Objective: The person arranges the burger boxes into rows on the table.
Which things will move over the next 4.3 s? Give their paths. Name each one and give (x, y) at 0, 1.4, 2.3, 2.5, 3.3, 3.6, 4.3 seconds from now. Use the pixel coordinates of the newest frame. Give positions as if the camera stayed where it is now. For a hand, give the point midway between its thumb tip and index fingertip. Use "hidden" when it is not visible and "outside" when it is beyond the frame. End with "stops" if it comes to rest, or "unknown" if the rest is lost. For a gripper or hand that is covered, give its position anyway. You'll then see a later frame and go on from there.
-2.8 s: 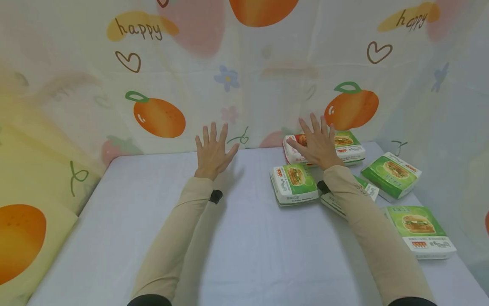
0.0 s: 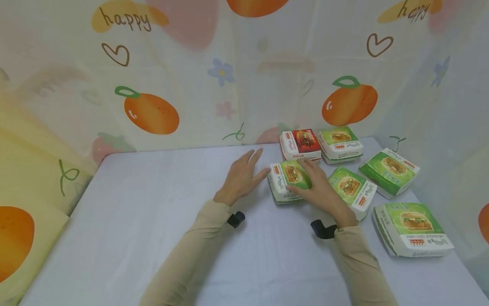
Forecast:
green and white burger box: (290, 182) (285, 182) (271, 181) (267, 182) (246, 180) (241, 180) (233, 174)
left hand: (261, 159) (266, 172) (253, 174) (248, 174) (228, 174) (223, 174) (214, 174)
right hand: (287, 173) (288, 179) (274, 179) (269, 179) (251, 179) (248, 180) (244, 176)

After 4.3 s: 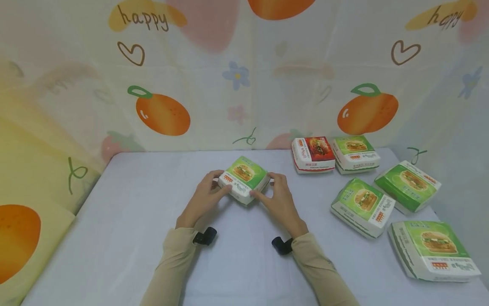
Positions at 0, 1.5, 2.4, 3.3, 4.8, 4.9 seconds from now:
green and white burger box: (244, 180) (220, 174) (204, 171) (192, 168) (186, 167) (186, 167)
left hand: (224, 179) (200, 177) (184, 174) (173, 171) (161, 169) (161, 169)
right hand: (255, 182) (230, 179) (214, 176) (202, 175) stops

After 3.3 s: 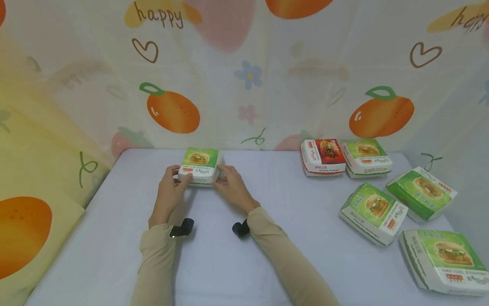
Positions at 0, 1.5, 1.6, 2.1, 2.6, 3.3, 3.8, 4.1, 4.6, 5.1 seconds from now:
left hand: (182, 169) (170, 167) (170, 166) (175, 162) (186, 162) (215, 165) (238, 168) (248, 166) (262, 164) (276, 165)
right hand: (210, 174) (208, 174) (211, 173) (228, 172) (250, 169) (281, 164) (297, 163) (307, 160) (315, 158) (321, 159)

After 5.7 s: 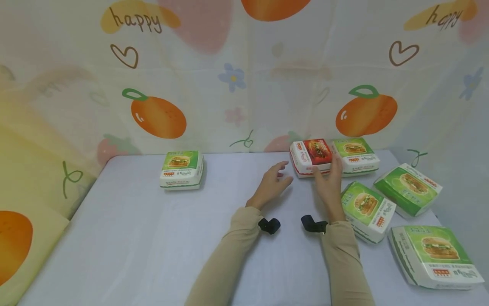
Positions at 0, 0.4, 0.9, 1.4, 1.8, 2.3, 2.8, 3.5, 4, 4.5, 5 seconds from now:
red and white burger box: (312, 157) (311, 157) (304, 158) (295, 160) (291, 164) (288, 167) (285, 168) (272, 169) (264, 171) (258, 169) (248, 168)
left hand: (285, 169) (292, 169) (287, 170) (281, 174) (278, 179) (263, 168) (264, 169) (251, 173) (244, 174) (238, 173) (227, 172)
right hand: (319, 159) (317, 158) (312, 162) (303, 163) (301, 164) (297, 166) (296, 167) (281, 172) (273, 174) (268, 175) (258, 178)

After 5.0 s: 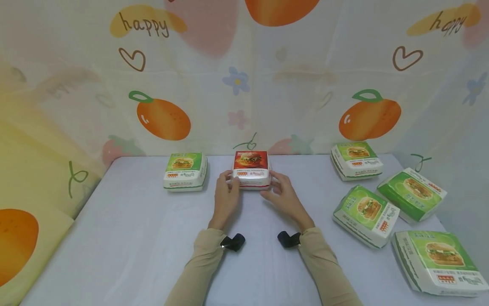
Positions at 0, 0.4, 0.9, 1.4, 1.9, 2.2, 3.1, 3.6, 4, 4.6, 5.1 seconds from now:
red and white burger box: (251, 170) (243, 169) (239, 168) (237, 169) stops
left hand: (230, 174) (222, 174) (218, 175) (216, 175) (215, 175) (215, 175) (213, 172) (217, 168) (233, 168) (266, 180) (284, 187)
right hand: (261, 181) (254, 185) (250, 187) (247, 187) (247, 187) (247, 187) (249, 186) (257, 182) (268, 180) (284, 183) (308, 187)

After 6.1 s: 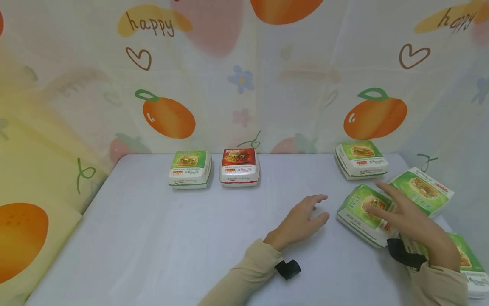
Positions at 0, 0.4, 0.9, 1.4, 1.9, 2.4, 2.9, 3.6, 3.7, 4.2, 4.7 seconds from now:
green and white burger box: (369, 216) (369, 216) (363, 214) (350, 207) (336, 199) (327, 194) (317, 189) (310, 186) (308, 184) (299, 178) (293, 172)
left hand: (323, 204) (334, 211) (332, 212) (324, 203) (313, 195) (304, 189) (296, 186) (291, 189) (289, 188) (281, 183) (275, 178)
right hand: (366, 193) (377, 200) (372, 203) (360, 202) (346, 200) (336, 196) (327, 193) (321, 190) (320, 190) (314, 184) (307, 179)

